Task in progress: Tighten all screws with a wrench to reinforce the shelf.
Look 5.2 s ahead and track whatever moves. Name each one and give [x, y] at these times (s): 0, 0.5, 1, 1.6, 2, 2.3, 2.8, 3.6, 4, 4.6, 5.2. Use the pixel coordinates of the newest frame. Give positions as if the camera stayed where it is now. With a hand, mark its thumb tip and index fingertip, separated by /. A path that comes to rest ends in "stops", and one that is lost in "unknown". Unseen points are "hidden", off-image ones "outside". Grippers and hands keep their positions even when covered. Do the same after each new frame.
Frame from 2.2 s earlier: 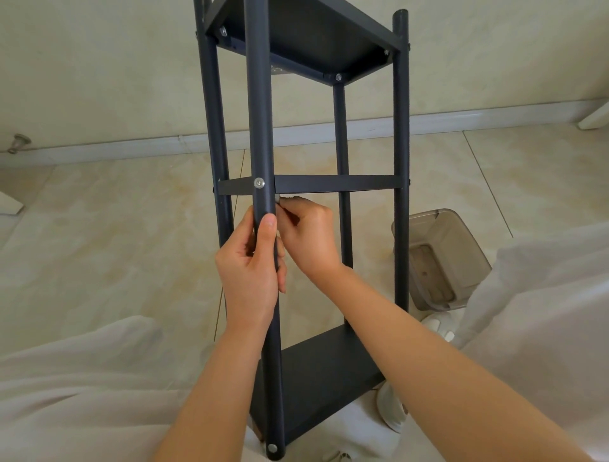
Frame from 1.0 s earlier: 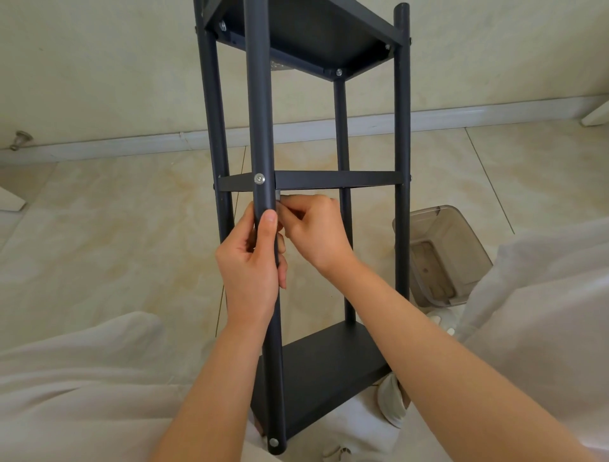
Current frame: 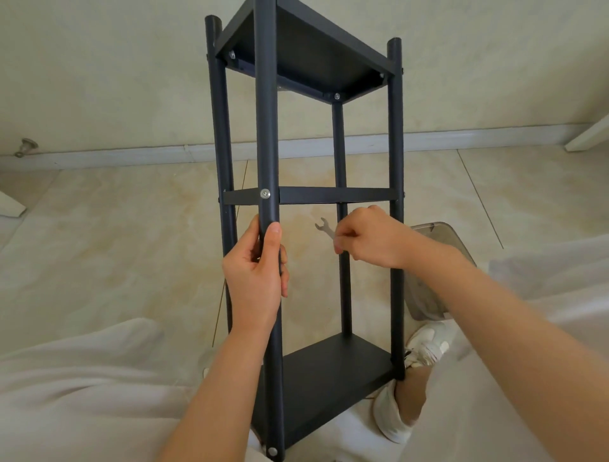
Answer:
black three-tier shelf: [309, 200] [312, 198] [314, 197] [316, 190] [305, 186] [302, 179] [311, 174] [320, 174] [323, 170] [319, 175] [316, 175]
small silver wrench: [328, 231] [396, 169] [394, 146] [390, 104] [361, 91] [317, 88] [266, 96] [305, 119] [324, 188] [308, 187] [304, 187]
left hand: [272, 224]/[282, 219] [279, 229]/[281, 224] [277, 229]/[267, 209] [232, 229]/[236, 230] [219, 225]/[203, 208] [238, 237]/[218, 213] [324, 209]/[319, 198] [314, 202]/[302, 192] [306, 202]/[298, 190] [293, 204]/[289, 192] [292, 206]/[284, 190]
right hand: [337, 239]/[341, 256] [402, 181]/[404, 193] [383, 167]/[377, 172] [383, 121]/[370, 132] [354, 112]/[339, 120] [312, 110]/[299, 116] [267, 114]/[254, 118] [303, 133]/[299, 154] [330, 196]/[326, 215] [312, 193]/[299, 205] [304, 194]/[300, 215]

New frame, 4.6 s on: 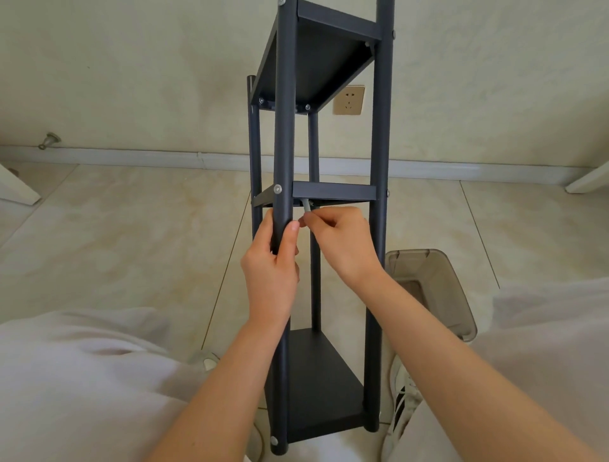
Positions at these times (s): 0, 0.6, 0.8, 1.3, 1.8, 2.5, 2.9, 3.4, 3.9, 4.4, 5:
black three-tier shelf: [317, 197] [314, 197] [312, 195] [314, 194] [315, 194] [321, 195] [323, 195] [321, 196] [332, 198] stops
small silver wrench: [306, 207] [302, 206] [300, 207] [300, 207] [299, 204] [307, 211] [308, 208] [302, 206] [307, 210] [318, 212] [315, 208]
left hand: [290, 221]/[288, 209] [288, 223]/[284, 207] [285, 223]/[284, 209] [293, 224]/[285, 204] [291, 222]/[287, 205] [297, 222]/[293, 207] [295, 223]/[290, 204] [292, 222]/[291, 214] [297, 224]/[297, 210] [304, 222]/[301, 206] [303, 222]/[300, 207]
right hand: [309, 212]/[296, 223] [301, 213]/[296, 232] [300, 214]/[303, 239] [295, 212]/[290, 228] [297, 210]/[298, 223] [312, 216]/[306, 233] [312, 210]/[306, 228] [301, 212]/[296, 226] [308, 215]/[308, 239] [318, 220]/[319, 245] [312, 210]/[310, 232]

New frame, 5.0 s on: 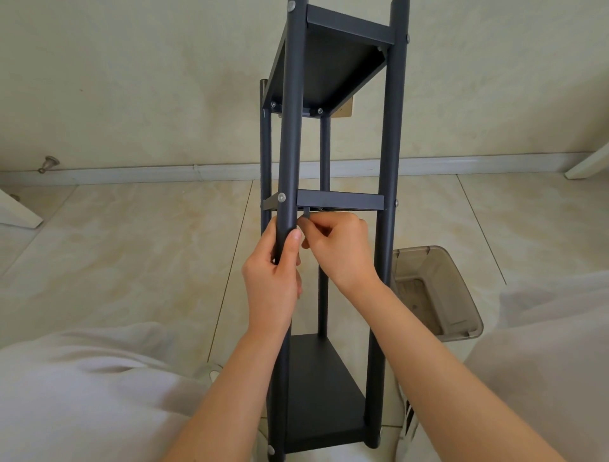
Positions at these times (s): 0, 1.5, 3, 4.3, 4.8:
black three-tier shelf: [324, 202] [310, 201] [327, 219] [341, 206] [343, 218]
small silver wrench: [306, 214] hidden [342, 111] [330, 101] [362, 169]
left hand: [294, 230]/[291, 214] [280, 230]/[281, 215] [268, 248]/[269, 246] [347, 259]/[326, 240] [342, 254]/[320, 215]
right hand: [304, 217]/[304, 238] [335, 198]/[335, 219] [339, 129]/[325, 143] [329, 122]/[316, 127] [361, 182]/[358, 195]

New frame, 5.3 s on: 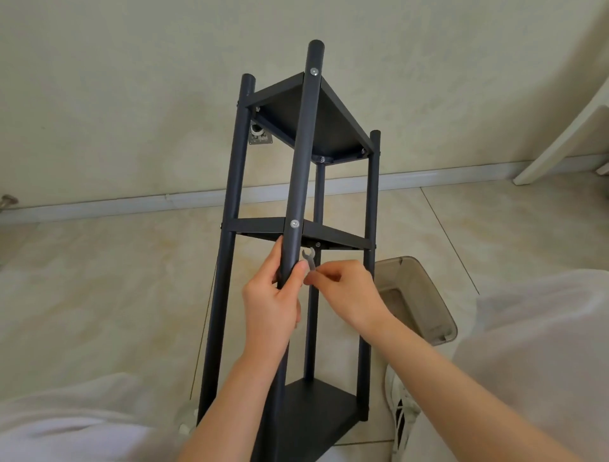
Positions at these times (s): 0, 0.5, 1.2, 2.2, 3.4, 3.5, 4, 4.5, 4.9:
black three-tier shelf: [300, 235] [306, 243] [297, 251] [293, 254] stops
small silver wrench: [310, 260] [297, 252] [278, 256] [267, 256] [264, 263] [264, 263] [264, 258] [271, 267] [269, 264]
left hand: [302, 264]/[286, 234] [291, 265]/[282, 240] [268, 273]/[263, 252] [260, 276]/[256, 255] [252, 278]/[250, 260] stops
right hand: [310, 271]/[303, 281] [299, 267]/[294, 286] [279, 260]/[275, 279] [262, 263]/[258, 274] [269, 267]/[271, 287] [268, 267]/[269, 286] [262, 262]/[260, 276] [275, 276]/[273, 294] [273, 265]/[269, 283]

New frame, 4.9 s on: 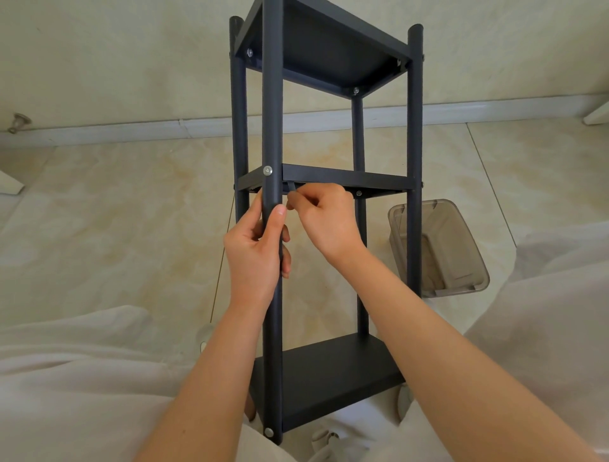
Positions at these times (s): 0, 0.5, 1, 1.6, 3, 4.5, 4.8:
black three-tier shelf: [323, 185] [324, 185] [324, 185] [327, 184] [310, 140] [270, 136] [263, 142]
small silver wrench: [292, 191] [287, 190] [297, 192] [406, 127] [435, 28] [374, 100] [413, 164]
left hand: [275, 205]/[273, 183] [275, 208]/[276, 191] [277, 206]/[277, 186] [288, 212]/[276, 184] [193, 146]/[193, 153] [131, 48]/[148, 86] [126, 64]/[141, 108]
right hand: [296, 193]/[291, 213] [285, 194]/[279, 210] [297, 202]/[293, 222] [398, 143]/[385, 151] [420, 51]/[407, 49] [369, 112]/[364, 115] [407, 175]/[403, 175]

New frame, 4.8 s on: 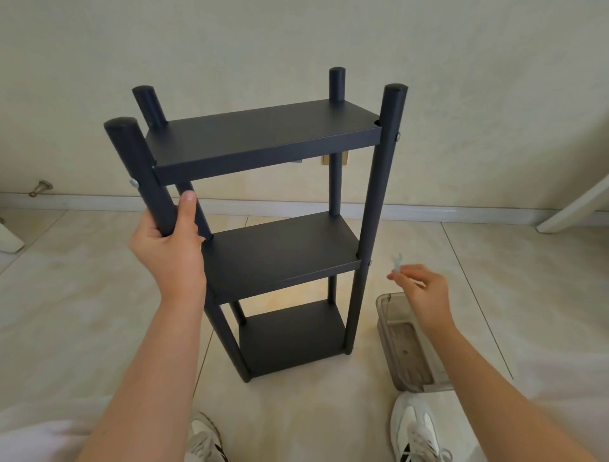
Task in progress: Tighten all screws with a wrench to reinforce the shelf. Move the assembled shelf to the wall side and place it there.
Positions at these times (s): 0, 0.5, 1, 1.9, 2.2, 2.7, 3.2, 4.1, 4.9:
black three-tier shelf: [278, 248] [278, 253] [276, 257] [276, 236] [275, 215] [269, 171] [240, 84] hidden outside
small silver wrench: [397, 266] [410, 348] hidden hidden hidden hidden hidden hidden hidden
left hand: [186, 190]/[187, 218] [185, 200]/[187, 227] [172, 209]/[178, 240] [179, 167]/[189, 196] [191, 139]/[197, 164] [205, 109]/[209, 126] [168, 78]/[168, 87] unknown
right hand: [392, 275]/[389, 275] [414, 352]/[416, 360] [398, 308]/[389, 313] [372, 153]/[359, 170] [355, 128]/[352, 147] [331, 107]/[330, 127] [318, 52]/[315, 71] outside outside

